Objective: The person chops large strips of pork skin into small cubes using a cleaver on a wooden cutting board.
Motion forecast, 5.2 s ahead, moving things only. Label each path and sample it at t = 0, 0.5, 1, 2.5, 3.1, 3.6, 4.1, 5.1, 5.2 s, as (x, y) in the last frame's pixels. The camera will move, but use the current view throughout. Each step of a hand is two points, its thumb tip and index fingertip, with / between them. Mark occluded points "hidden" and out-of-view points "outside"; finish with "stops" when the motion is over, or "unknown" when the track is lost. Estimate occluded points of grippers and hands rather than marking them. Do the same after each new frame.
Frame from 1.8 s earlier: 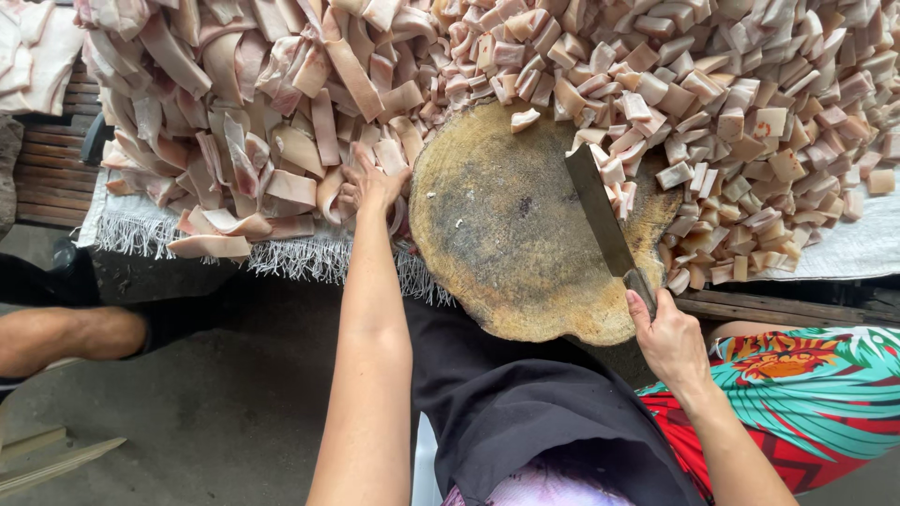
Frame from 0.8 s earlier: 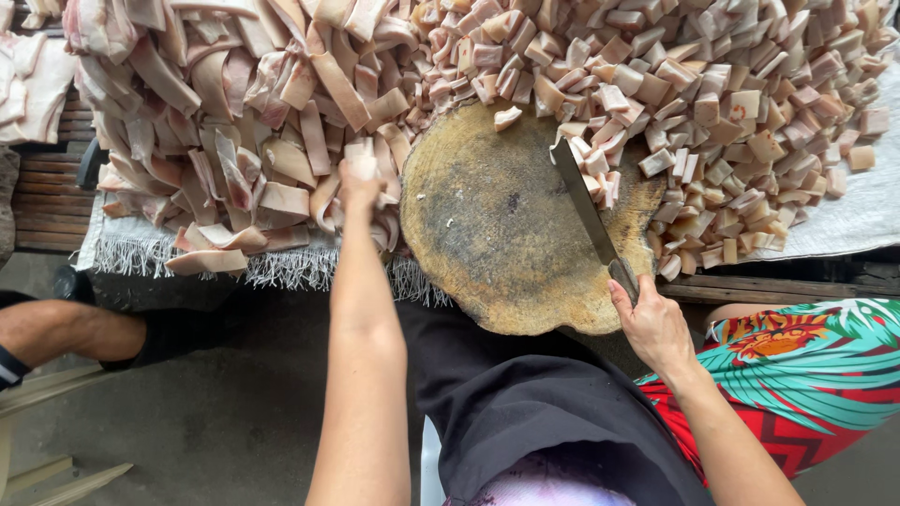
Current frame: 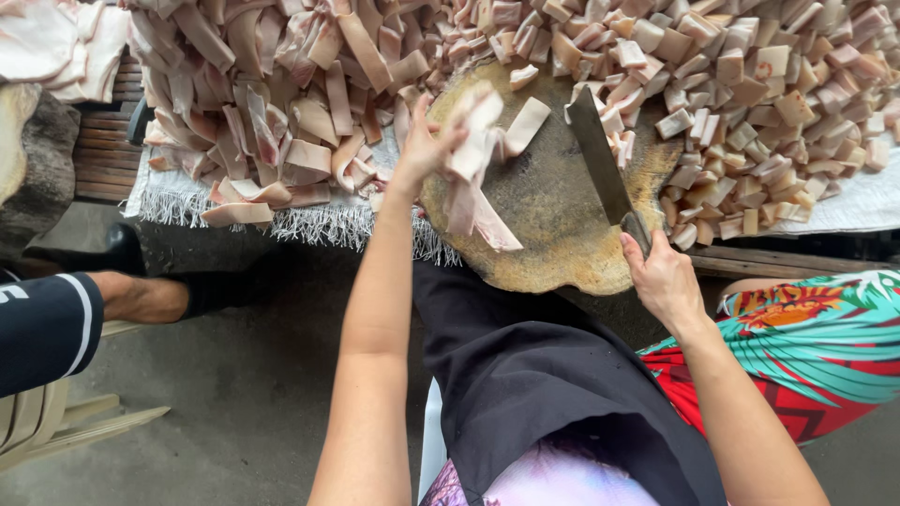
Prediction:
cleaver: (602, 166) (600, 168) (601, 172) (594, 163) (595, 161) (613, 169) (633, 183) (604, 159) (612, 121)
bunch of pork skin strips: (472, 155) (468, 151) (457, 161) (454, 150) stops
pork skin strip: (525, 126) (524, 125) (524, 125) (537, 194) (538, 187) (535, 169) (552, 184) (534, 184) (543, 182)
left hand: (470, 131)/(423, 91) (500, 199)/(483, 155) (469, 182)/(455, 154) (508, 178)/(500, 161) (515, 226)/(493, 210) (487, 178)/(493, 170) (497, 188)/(513, 192) (496, 192)/(501, 184) (504, 193)/(507, 185)
right hand: (625, 238)/(645, 247) (620, 236)/(646, 245) (620, 234)/(647, 242) (614, 225)/(639, 233) (619, 226)/(640, 230) (648, 232)/(673, 236) (660, 250)/(680, 251) (633, 221)/(648, 234) (642, 211)/(655, 205)

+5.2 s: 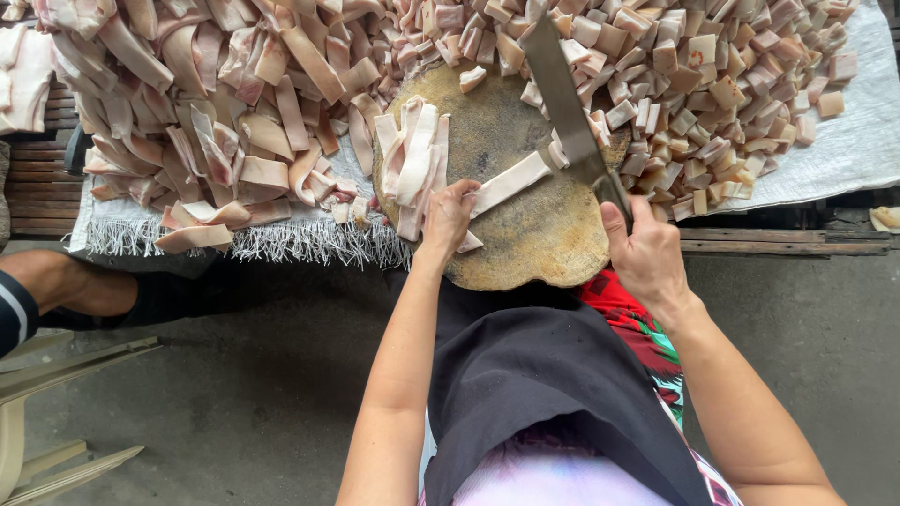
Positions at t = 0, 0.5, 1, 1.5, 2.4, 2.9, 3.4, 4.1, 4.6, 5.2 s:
cleaver: (568, 119) (550, 165) (534, 168) (549, 108) (507, 176) (515, 210) (571, 164) stops
pork skin strip: hidden hidden hidden (418, 152) (418, 152) (418, 152) (424, 143) (509, 175) stops
bunch of pork skin cubes: hidden hidden hidden hidden (554, 166) (554, 166) (586, 130) (577, 135) stops
left hand: (471, 195)/(474, 187) (472, 194)/(472, 186) (486, 194)/(482, 189) (496, 192)/(491, 189) (493, 195)/(490, 192) (423, 211)/(419, 191) (435, 180)/(405, 159) (476, 204)/(482, 177) (484, 198)/(469, 177) (470, 194)/(461, 188)
right hand: (604, 207)/(616, 200) (585, 223)/(603, 230) (563, 230)/(588, 234) (582, 219)/(593, 217) (540, 235)/(567, 240) (564, 271)/(582, 268) (603, 224)/(623, 235) (602, 229)/(621, 236) (601, 231)/(619, 237) (601, 226)/(615, 239)

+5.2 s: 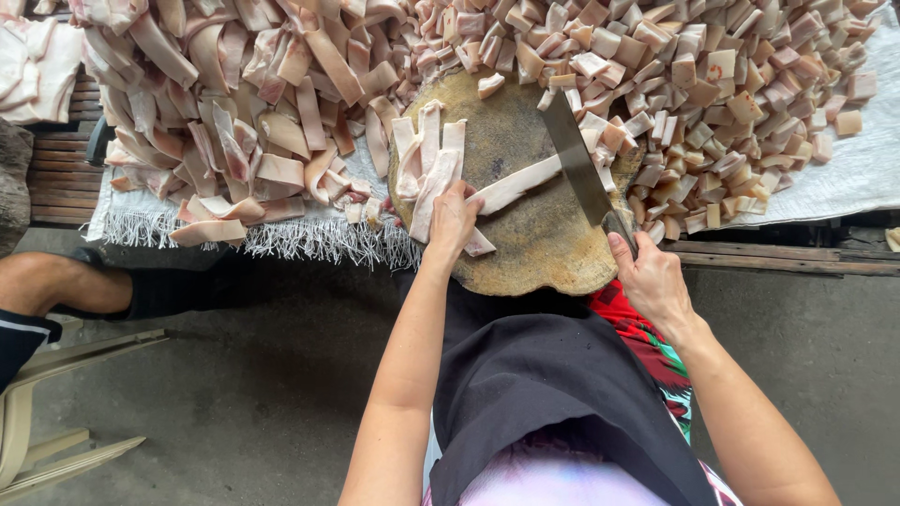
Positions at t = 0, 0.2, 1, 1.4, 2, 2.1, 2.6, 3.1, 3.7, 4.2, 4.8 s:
cleaver: (582, 169) (581, 108) (552, 119) (545, 174) (565, 105) (533, 155) (551, 138) (523, 176) (659, 151) (656, 148) (650, 142)
pork skin strip: (517, 184) (519, 185) (515, 191) (498, 205) (522, 190) (520, 192) (520, 189) (514, 197) hidden hidden hidden
bunch of pork skin cubes: (607, 138) (607, 138) (607, 138) (607, 138) (607, 138) (607, 138) (607, 138) (607, 138) (599, 145) (618, 59) (604, 42)
left hand: (481, 200)/(472, 193) (484, 205)/(476, 197) (489, 206)/(481, 199) (481, 209)/(473, 203) (502, 198)/(495, 194) (502, 198)/(495, 195) (505, 196)/(504, 194) (503, 198)/(499, 193) (604, 208)/(572, 157) (595, 110)/(627, 71) (558, 68)/(577, 58)
right hand: (611, 236)/(624, 250) (610, 224)/(623, 218) (581, 223)/(587, 225) (582, 237)/(597, 253) (591, 224)/(595, 221) (561, 229)/(578, 240) (586, 225)/(595, 239) (560, 235)/(580, 248) (661, 237)/(665, 252) (654, 221)/(657, 240) (660, 216)/(658, 235)

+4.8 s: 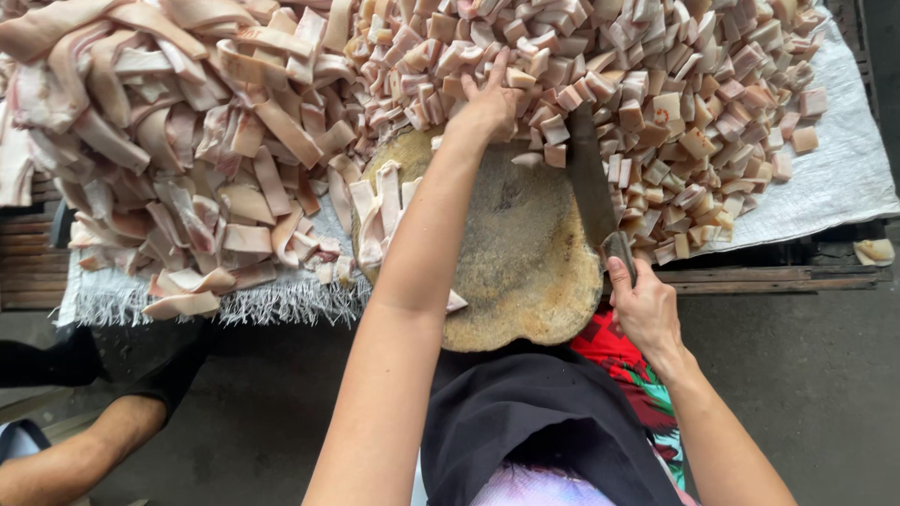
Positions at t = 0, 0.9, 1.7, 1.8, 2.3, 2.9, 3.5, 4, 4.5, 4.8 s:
cleaver: (593, 186) (549, 228) (551, 232) (552, 230) (498, 232) (498, 177) (501, 178) (514, 182) (498, 227) (498, 177)
pork skin strip: (392, 247) (391, 238) (489, 248) (485, 250) (477, 256) (480, 252) (479, 251) (481, 248) (476, 253) (483, 243)
bunch of pork skin cubes: (534, 96) (512, 126) stops
left hand: (501, 114)/(519, 102) (398, 268)/(370, 260) (457, 255)/(453, 248) (453, 262)/(446, 257) (453, 271)/(444, 267) (450, 269)/(445, 262) (461, 262)/(454, 257) (464, 258)/(460, 253) (465, 251)/(461, 245) (469, 248)/(466, 243)
right hand: (611, 259)/(615, 274) (578, 297)/(598, 300) (582, 301)/(598, 310) (582, 303)/(594, 310) (535, 295)/(564, 299) (549, 297)/(564, 286) (549, 298)/(563, 287) (559, 281)/(574, 282) (543, 290)/(561, 301) (547, 296)/(559, 290)

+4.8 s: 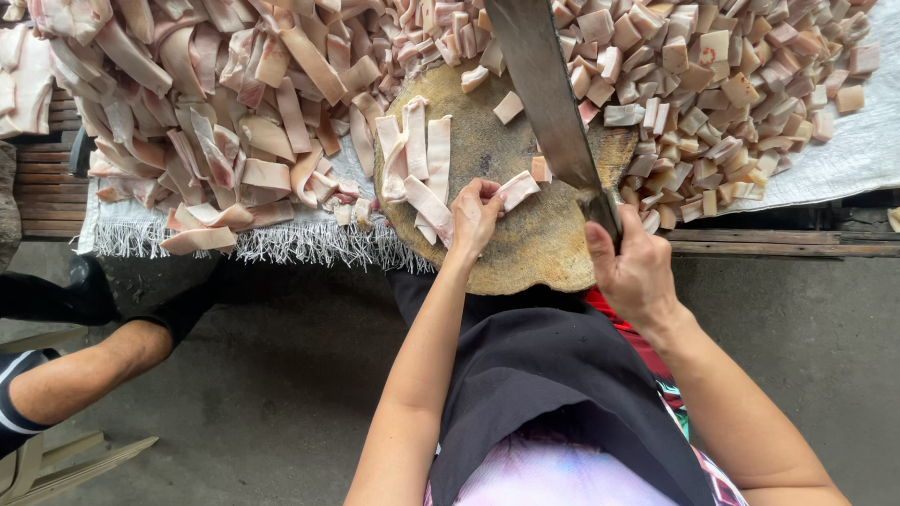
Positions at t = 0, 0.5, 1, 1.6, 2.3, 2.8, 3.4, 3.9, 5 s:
cleaver: (550, 105) (532, 150) (519, 212) (580, 168) (588, 165) (590, 166) (586, 166) (565, 137) (529, 163)
pork skin strip: hidden (396, 162) (398, 160) (510, 177) (545, 176) (545, 176) (533, 178) (518, 184) (514, 186)
pork skin strip: (415, 136) (415, 136) (415, 136) (415, 136) (472, 156) (458, 166) (426, 182) stops
left hand: (501, 194)/(498, 189) (503, 191)/(498, 189) (396, 175)/(376, 167) (510, 186)/(517, 187) (475, 163)/(468, 128) (447, 165)/(451, 153) (517, 192)/(498, 172) (486, 190)/(482, 187) (493, 194)/(489, 190)
right hand: (590, 230)/(599, 230) (574, 227)/(586, 242) (566, 269)/(589, 278) (613, 236)/(625, 252) (615, 234)/(623, 251) (616, 236)/(625, 251) (608, 239)/(621, 252) (598, 232)/(617, 227) (568, 229)/(592, 239)

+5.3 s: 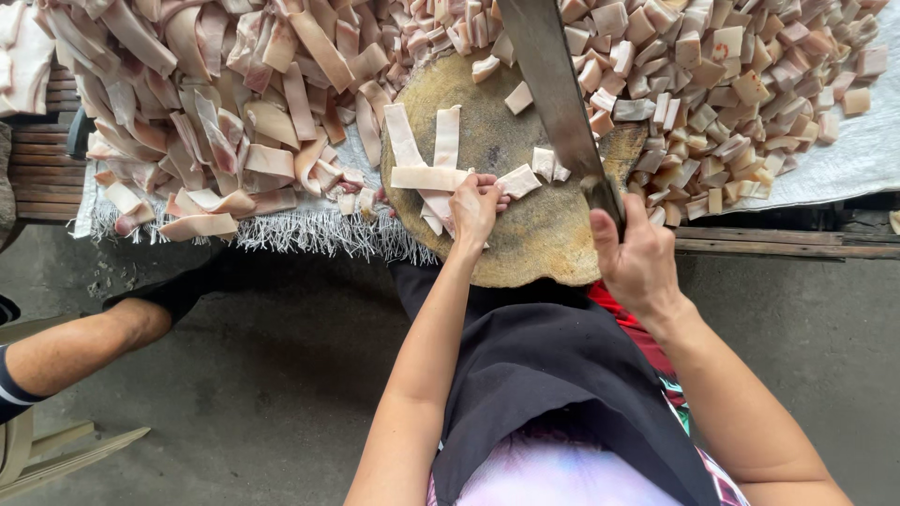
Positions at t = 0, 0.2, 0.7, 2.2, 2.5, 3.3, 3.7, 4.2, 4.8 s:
cleaver: (560, 101) (516, 170) (599, 110) (513, 168) (569, 152) (535, 151) (528, 109) (559, 91) (552, 141)
pork skin strip: (429, 179) (429, 179) (456, 174) (444, 192) (519, 154) (503, 187) (517, 175) (520, 170) (510, 167)
left hand: (497, 185)/(495, 179) (500, 185)/(495, 181) (534, 165)/(538, 153) (440, 191)/(445, 189) (491, 165)/(494, 167) (482, 190)/(476, 186) (499, 181)/(493, 177) (501, 175)/(499, 170) (458, 172)/(437, 156)
right hand: (596, 218)/(607, 210) (543, 231)/(572, 233) (624, 218)/(631, 226) (557, 228)/(575, 242) (599, 223)/(608, 239) (576, 213)/(591, 231) (569, 218)/(584, 221) (594, 211)/(607, 213) (596, 233)/(605, 250)

